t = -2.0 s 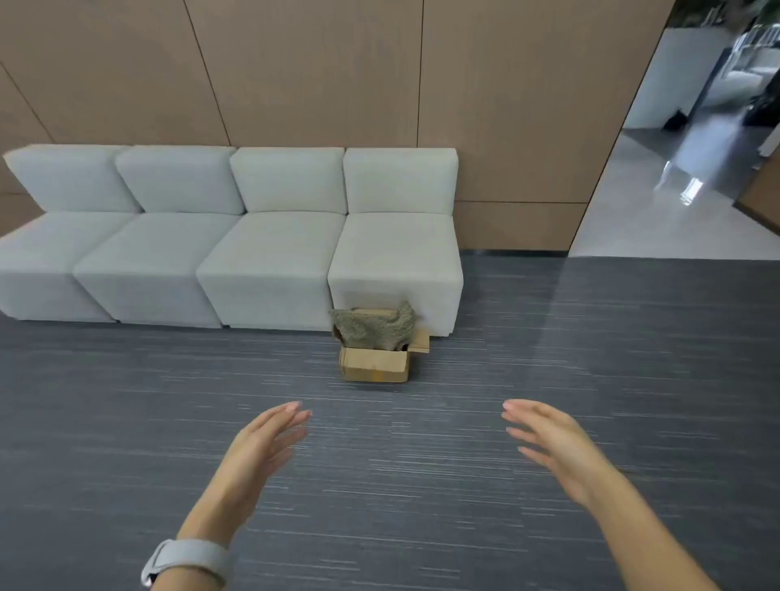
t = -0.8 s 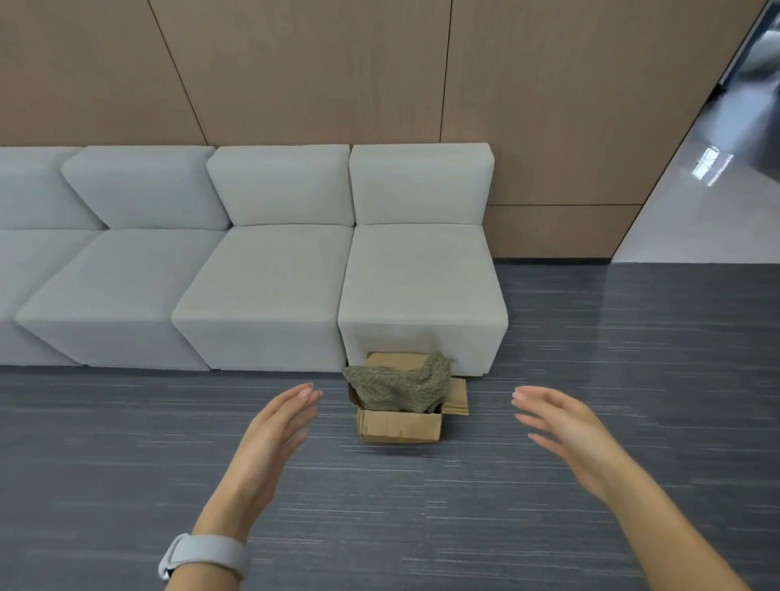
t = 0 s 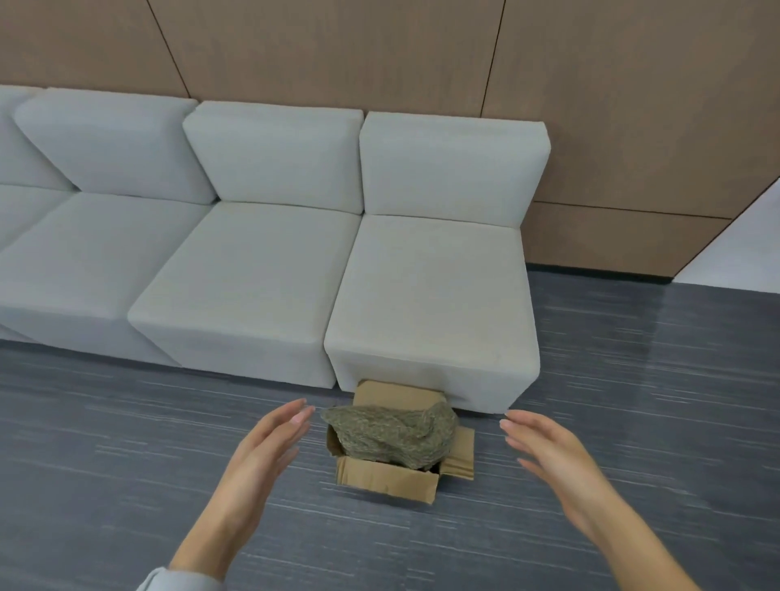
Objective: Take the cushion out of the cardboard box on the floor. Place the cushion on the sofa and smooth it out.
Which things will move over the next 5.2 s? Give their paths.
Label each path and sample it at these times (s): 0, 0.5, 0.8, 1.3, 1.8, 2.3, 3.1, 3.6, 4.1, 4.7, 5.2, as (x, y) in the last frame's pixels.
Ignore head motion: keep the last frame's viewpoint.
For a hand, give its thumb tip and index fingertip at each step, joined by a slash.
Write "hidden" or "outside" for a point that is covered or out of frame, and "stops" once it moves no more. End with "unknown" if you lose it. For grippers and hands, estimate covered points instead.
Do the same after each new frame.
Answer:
olive green textured cushion: (392, 437) (392, 437) (392, 437) (392, 440) (397, 432) (397, 426) (390, 373) (392, 329) (418, 336) (249, 250) (93, 183)
left hand: (304, 430)/(315, 394) (345, 433)/(347, 415) (350, 440)/(346, 428) (350, 443)/(338, 414) (362, 434)/(357, 423) (360, 409)/(358, 405) (311, 321)/(308, 310) (258, 250)/(253, 245) (266, 236)/(258, 233) (106, 175)/(109, 175) outside
right hand: (500, 422)/(499, 411) (454, 419)/(457, 412) (443, 434)/(448, 425) (435, 451)/(449, 425) (424, 441)/(431, 424) (430, 435)/(439, 411) (473, 342)/(478, 332) (526, 279)/(526, 273) (562, 270)/(562, 259) (358, 186)/(378, 183) (188, 132)/(214, 136)

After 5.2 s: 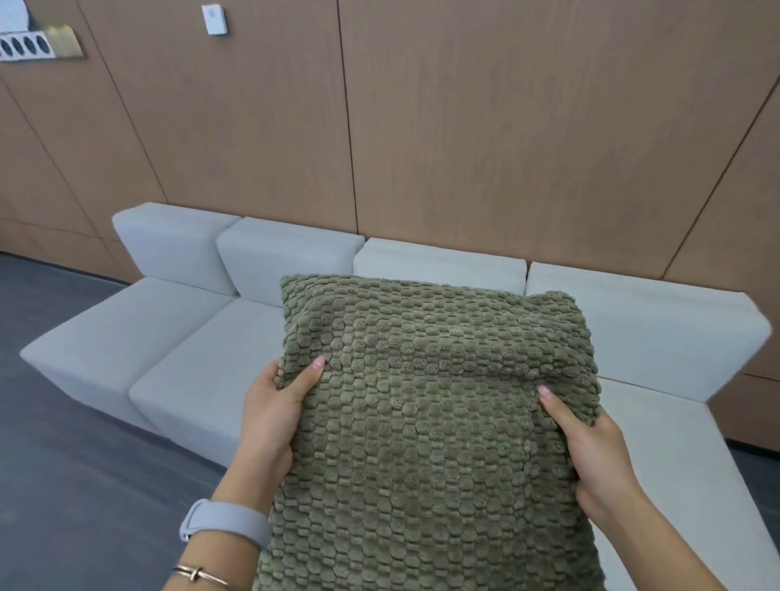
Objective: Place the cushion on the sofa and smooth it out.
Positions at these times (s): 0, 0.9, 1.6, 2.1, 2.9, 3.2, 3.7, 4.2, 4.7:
olive green textured cushion: (433, 439) (399, 285) (412, 298) (416, 317) (417, 312) (417, 306) (419, 315) stops
left hand: (324, 356)/(318, 349) (347, 241)/(342, 242) (376, 272)/(375, 271) (382, 296)/(383, 293) (386, 265)/(387, 268) (384, 261)/(385, 262) (414, 266)/(411, 265) (422, 303)/(427, 288) (398, 346)/(405, 327)
right hand: (536, 389)/(538, 378) (457, 262)/(465, 266) (454, 293)/(460, 291) (454, 318)/(459, 314) (470, 284)/(469, 283) (473, 275)/(471, 274) (440, 346)/(460, 339) (447, 333)/(459, 334) (421, 327)/(420, 312)

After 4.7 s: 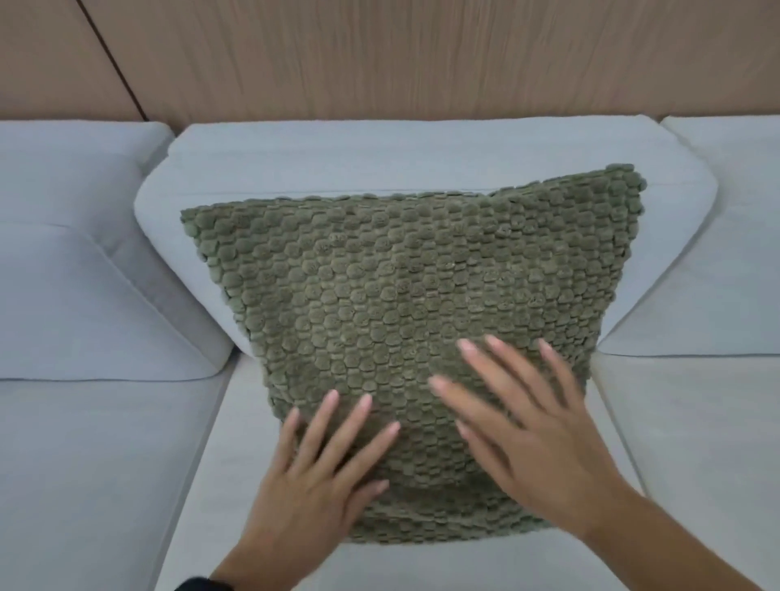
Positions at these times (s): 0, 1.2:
left hand: (384, 475)/(392, 409) (313, 380)/(283, 323)
right hand: (460, 415)/(441, 359) (552, 446)/(541, 437)

